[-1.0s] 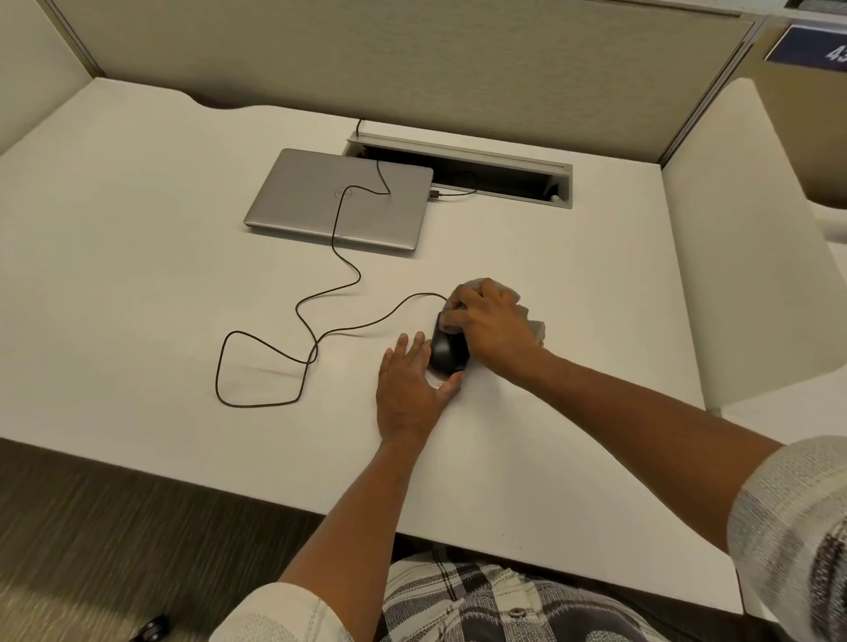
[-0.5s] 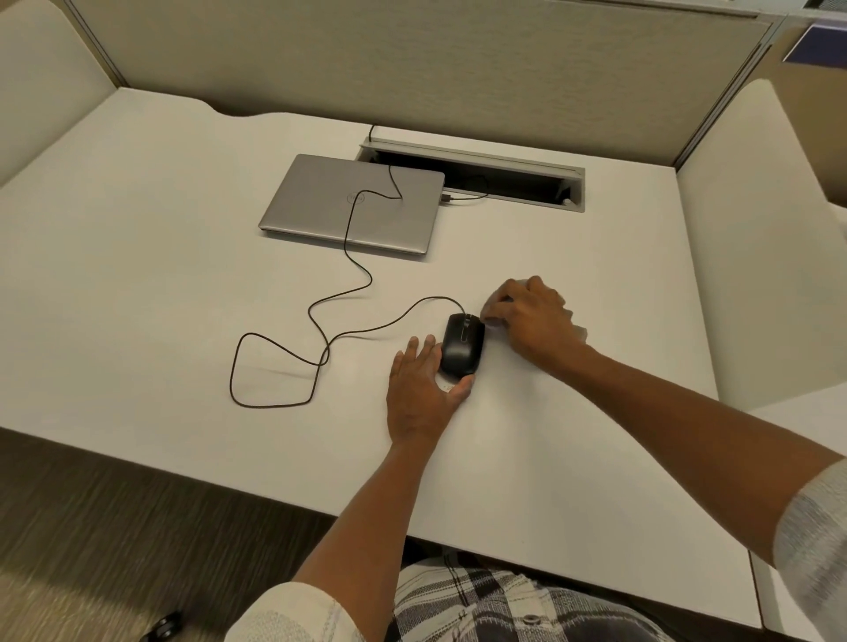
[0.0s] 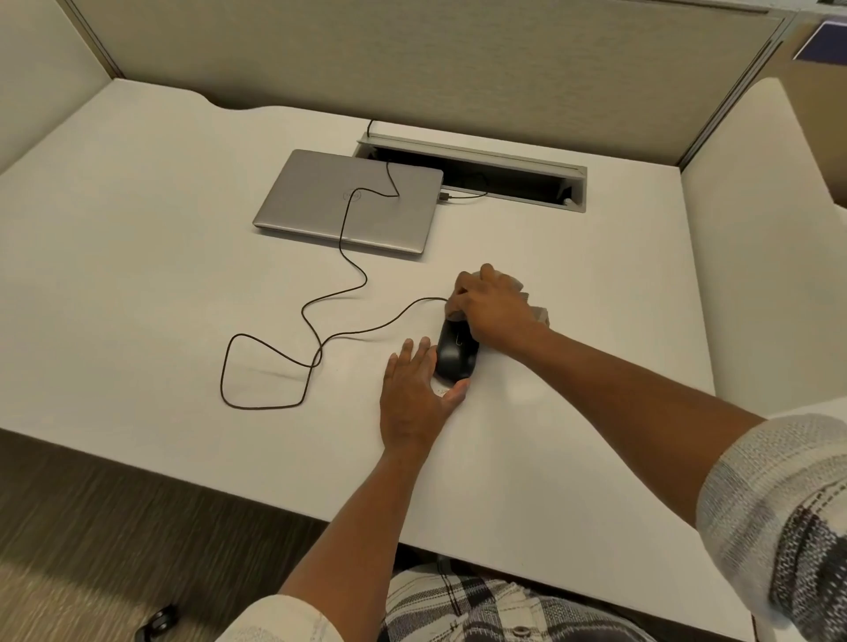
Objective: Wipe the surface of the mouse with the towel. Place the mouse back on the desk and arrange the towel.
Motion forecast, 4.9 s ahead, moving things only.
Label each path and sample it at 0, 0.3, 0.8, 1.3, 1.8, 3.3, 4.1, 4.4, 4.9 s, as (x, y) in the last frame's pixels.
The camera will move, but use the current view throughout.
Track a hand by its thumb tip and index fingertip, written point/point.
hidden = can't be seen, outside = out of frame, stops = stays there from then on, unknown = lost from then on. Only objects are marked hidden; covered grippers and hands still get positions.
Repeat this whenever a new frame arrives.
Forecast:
black wired mouse: (457, 349) (457, 349) (457, 349) (457, 349) (457, 349) (435, 321) (413, 342) (418, 357) (436, 368)
gray towel: (496, 300) (493, 301) (486, 329) (511, 327) (535, 343) (529, 318) (427, 450) (425, 507) (510, 477)
left hand: (464, 378)/(429, 346) (463, 378)/(428, 347) (462, 379)/(431, 342) (462, 378)/(429, 345) (462, 378)/(429, 345) (447, 337)/(423, 289) (423, 365)/(404, 312) (427, 380)/(409, 335) (447, 394)/(431, 326)
right hand: (466, 312)/(453, 312) (464, 315)/(449, 314) (457, 363)/(437, 355) (475, 350)/(457, 339) (515, 360)/(492, 352) (483, 329)/(508, 295) (400, 490)/(398, 436) (408, 542)/(393, 494) (517, 446)/(502, 449)

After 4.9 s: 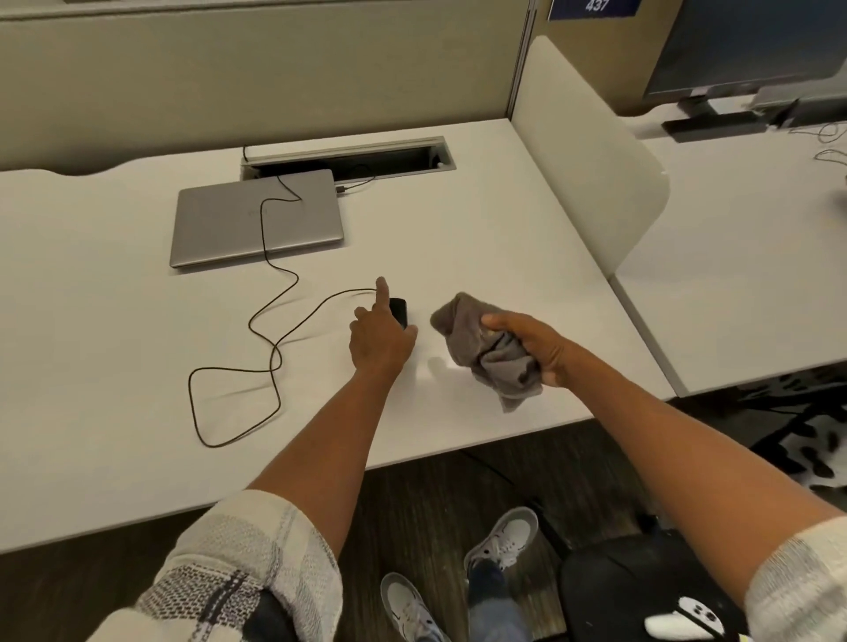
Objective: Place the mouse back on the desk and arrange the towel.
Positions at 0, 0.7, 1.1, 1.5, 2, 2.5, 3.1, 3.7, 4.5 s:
gray towel: (487, 349) (485, 313) (449, 280) (447, 269) (445, 220) (442, 199) (451, 160) (436, 187) (439, 205)
left hand: (414, 328)/(380, 281) (424, 315)/(372, 289) (409, 253)/(446, 276) (422, 260)/(420, 253) (422, 214)/(422, 213) (435, 187)/(433, 191) (439, 156)/(431, 156) (394, 173)/(390, 182) (405, 186)/(389, 177)
right hand: (483, 323)/(473, 336) (471, 293)/(466, 290) (445, 300)/(436, 262) (475, 221)/(486, 198) (476, 205)/(471, 209) (446, 164)/(448, 152) (444, 113)/(449, 116) (472, 134)/(470, 141) (476, 182)/(475, 163)

